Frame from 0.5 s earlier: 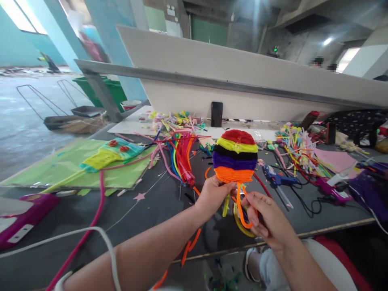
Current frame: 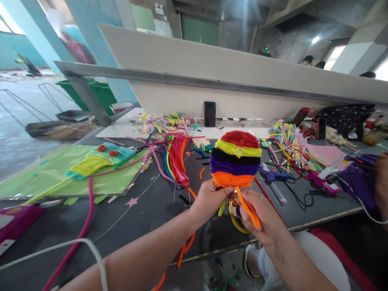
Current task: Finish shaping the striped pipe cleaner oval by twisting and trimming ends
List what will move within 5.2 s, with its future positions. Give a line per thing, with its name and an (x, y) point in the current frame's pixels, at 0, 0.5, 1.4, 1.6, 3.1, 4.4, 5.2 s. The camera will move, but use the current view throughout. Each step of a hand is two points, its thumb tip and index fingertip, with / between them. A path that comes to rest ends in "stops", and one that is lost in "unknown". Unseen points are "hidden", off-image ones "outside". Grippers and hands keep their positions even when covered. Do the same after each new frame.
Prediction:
striped pipe cleaner oval with yellow handle: (236, 159) (237, 161) (244, 163) (240, 164) (244, 167) (246, 170) (242, 170)
left hand: (236, 189)/(233, 188) (238, 190)/(237, 189) (243, 196)/(243, 193) (241, 193)/(241, 192) (234, 196)/(237, 198) (239, 197)/(243, 194) (239, 197)/(244, 194)
right hand: (242, 191)/(239, 202) (244, 192)/(241, 200) (247, 187)/(248, 195) (248, 187)/(244, 195) (263, 187)/(261, 173) (244, 195)/(246, 191) (240, 197)/(241, 193)

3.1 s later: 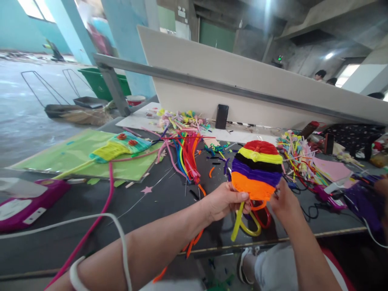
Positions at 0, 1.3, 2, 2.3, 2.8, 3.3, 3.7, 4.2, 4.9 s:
striped pipe cleaner oval with yellow handle: (256, 171) (259, 174) (256, 173) (258, 173) (260, 174) (259, 174) (259, 176) (254, 171) (238, 164)
left hand: (249, 196)/(250, 198) (253, 198)/(255, 196) (253, 198)/(256, 196) (252, 197)/(256, 199) (251, 199)/(255, 200) (253, 199)/(256, 198) (253, 198)/(256, 199) (253, 196)/(253, 197) (241, 181)/(240, 184)
right hand: (272, 193)/(271, 179) (254, 197)/(256, 194) (251, 198)/(252, 195) (257, 204)/(254, 197) (258, 206)/(255, 201) (257, 203)/(255, 196) (255, 203)/(254, 199) (255, 199)/(254, 193) (259, 206)/(255, 205)

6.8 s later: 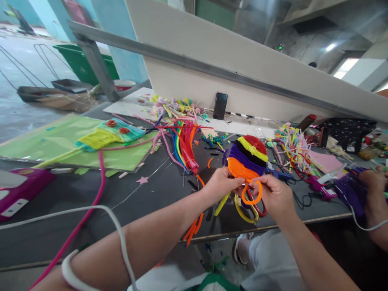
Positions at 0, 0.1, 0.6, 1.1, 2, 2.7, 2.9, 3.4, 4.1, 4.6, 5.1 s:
striped pipe cleaner oval with yellow handle: (247, 158) (249, 159) (250, 164) (252, 162) (251, 159) (253, 163) stops
left hand: (249, 181)/(247, 181) (249, 184)/(247, 182) (242, 177)/(245, 178) (245, 180)/(240, 186) (242, 177)/(238, 182) (247, 183)/(245, 187) (247, 183)/(243, 188) (248, 184)/(247, 188) (249, 188)/(249, 189) (249, 186)/(251, 185) (250, 186)/(250, 185)
right hand: (255, 182)/(252, 183) (252, 183)/(247, 183) (276, 187)/(273, 183) (246, 185)/(245, 179) (262, 185)/(261, 188) (252, 189)/(254, 177) (250, 188)/(251, 179) (251, 190)/(251, 181) (257, 188)/(256, 182) (254, 188)/(255, 183) (250, 189)/(251, 182)

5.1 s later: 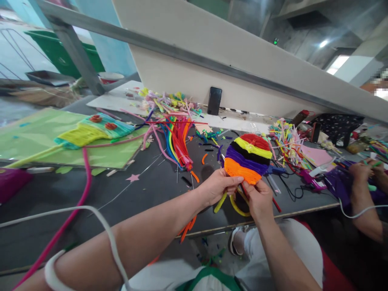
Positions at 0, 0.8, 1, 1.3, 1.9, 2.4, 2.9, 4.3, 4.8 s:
striped pipe cleaner oval with yellow handle: (248, 158) (244, 158) (240, 157) (238, 155) (234, 150) (240, 149) (244, 150) (248, 163) (254, 166)
left hand: (244, 180)/(243, 179) (243, 178)/(239, 180) (239, 174)/(235, 180) (238, 172)/(235, 180) (237, 168)/(234, 174) (241, 173)/(239, 176) (241, 176)/(241, 176) (242, 180)/(239, 187) (243, 184)/(239, 191)

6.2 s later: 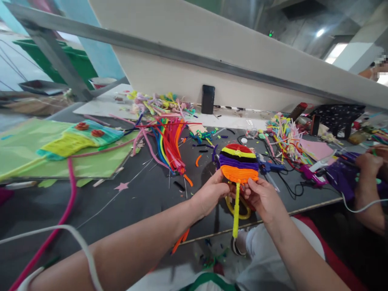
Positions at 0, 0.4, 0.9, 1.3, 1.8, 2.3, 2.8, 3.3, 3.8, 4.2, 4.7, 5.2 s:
striped pipe cleaner oval with yellow handle: (238, 164) (236, 167) (234, 169) (237, 170) (239, 169) (241, 162) (241, 164) (244, 170) (249, 165) (248, 165) (246, 168) (256, 165)
left hand: (236, 192)/(244, 176) (241, 190)/(244, 184) (244, 188)/(246, 185) (240, 191)/(240, 184) (238, 196)/(244, 184) (239, 185)/(242, 180) (240, 186)/(242, 185) (242, 193)/(243, 192) (246, 201)/(239, 196) (246, 215)/(239, 204) (244, 213)/(245, 206) (246, 179)/(243, 182)
right hand: (247, 181)/(247, 183) (247, 184)/(246, 186) (245, 187)/(243, 190) (249, 187)/(248, 190) (251, 186)/(249, 188) (246, 190)/(244, 187) (246, 187)/(244, 186) (253, 180)/(252, 180) (251, 172)/(250, 173) (249, 171)/(248, 173) (246, 173)/(245, 174) (249, 179)/(247, 174)

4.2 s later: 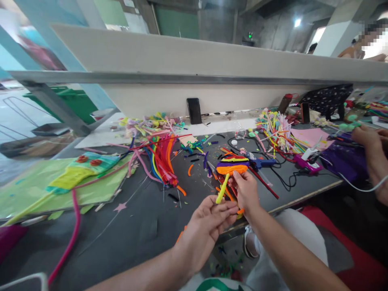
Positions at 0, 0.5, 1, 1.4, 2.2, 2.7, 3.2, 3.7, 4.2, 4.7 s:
striped pipe cleaner oval with yellow handle: (233, 166) (231, 169) (235, 165) (231, 164) (230, 168) (229, 168) (226, 169) (221, 168) (217, 173) (217, 175)
left hand: (228, 214)/(223, 205) (233, 213)/(234, 206) (222, 180)/(221, 183) (208, 173)/(209, 175) (216, 190)/(218, 193) (219, 191)/(216, 194) (223, 184)/(223, 184) (220, 182)/(220, 183) (228, 200)/(228, 200) (189, 200)/(189, 206)
right hand: (234, 172)/(234, 173) (231, 174)/(232, 175) (234, 179)/(232, 174) (231, 186)/(230, 178) (228, 191)/(227, 183) (228, 190)/(227, 183) (229, 189)/(228, 183) (229, 187)/(228, 182) (229, 193)/(229, 187) (231, 191)/(231, 186)

